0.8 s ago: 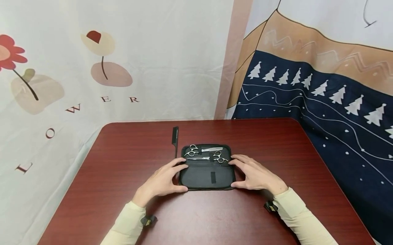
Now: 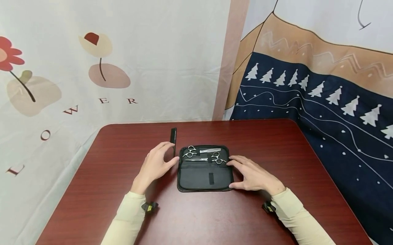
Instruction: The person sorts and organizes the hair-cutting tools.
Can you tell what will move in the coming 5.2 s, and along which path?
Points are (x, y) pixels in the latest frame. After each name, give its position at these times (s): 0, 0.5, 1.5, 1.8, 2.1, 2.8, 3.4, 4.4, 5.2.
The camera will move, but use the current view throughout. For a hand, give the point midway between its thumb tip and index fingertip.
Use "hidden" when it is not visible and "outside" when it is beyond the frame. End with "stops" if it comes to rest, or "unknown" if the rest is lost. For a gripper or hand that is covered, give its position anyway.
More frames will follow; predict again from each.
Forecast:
black tail comb: (174, 142) (174, 143) (172, 143) (170, 144) (170, 144) (170, 148) (170, 148) (192, 141) (200, 149)
left hand: (170, 152) (169, 151) (165, 154) (161, 155) (159, 156) (159, 159) (159, 161) (173, 157) (176, 162)

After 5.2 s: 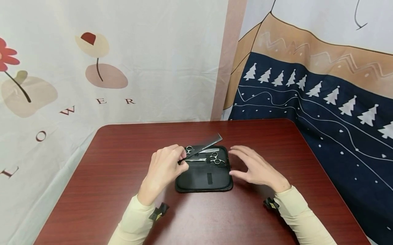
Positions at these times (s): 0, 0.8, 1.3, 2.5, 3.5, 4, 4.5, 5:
black tail comb: (199, 149) (204, 158) (204, 161) (203, 161) (207, 157) (207, 155) stops
left hand: (175, 162) (174, 167) (176, 167) (177, 167) (197, 157) (195, 152) (194, 151) (193, 149)
right hand: (225, 164) (208, 155) (205, 161) (207, 160) (211, 158) (210, 157) (212, 158) (214, 158)

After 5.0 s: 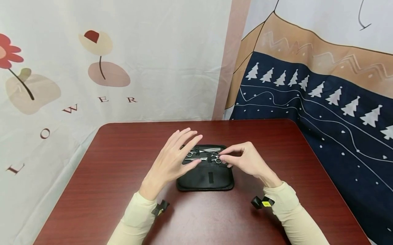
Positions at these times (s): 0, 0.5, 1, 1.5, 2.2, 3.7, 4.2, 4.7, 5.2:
black tail comb: (210, 152) (210, 150) (211, 151) (211, 151) (210, 155) (208, 154) (201, 152) (194, 156) (181, 162)
left hand: (195, 148) (194, 149) (194, 148) (196, 150) (194, 151) (190, 151) (183, 150) (172, 156) (158, 162)
right hand: (215, 158) (215, 157) (215, 158) (215, 158) (214, 159) (214, 149) (215, 146) (218, 156) (219, 169)

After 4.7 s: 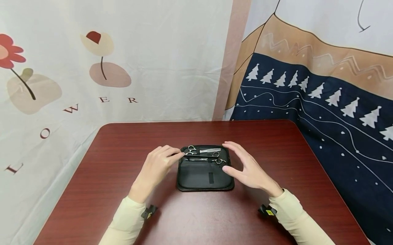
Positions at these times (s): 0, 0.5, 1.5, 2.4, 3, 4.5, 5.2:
black tail comb: (194, 156) (182, 162) (173, 171) (178, 178) (182, 181) (197, 178) (204, 178)
left hand: (172, 156) (158, 162) (156, 173) (162, 180) (167, 183) (184, 177) (192, 177)
right hand: (218, 156) (220, 169) (224, 180) (224, 181) unknown

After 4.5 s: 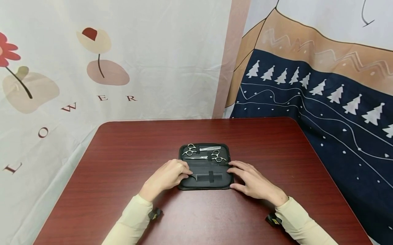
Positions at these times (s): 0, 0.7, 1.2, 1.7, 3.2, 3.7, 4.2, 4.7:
black tail comb: (197, 177) (203, 176) stops
left hand: (184, 176) (192, 175) (194, 176) (194, 173) (184, 148) (182, 144) (179, 142) (178, 144)

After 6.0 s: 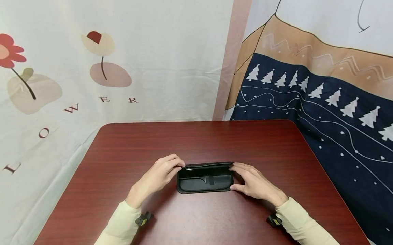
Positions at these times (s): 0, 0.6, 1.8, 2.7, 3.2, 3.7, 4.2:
left hand: (177, 168) (177, 179) (187, 182) (186, 178) stops
right hand: (225, 178) (227, 178) (227, 179) (227, 179) (230, 177) (231, 170) (228, 169)

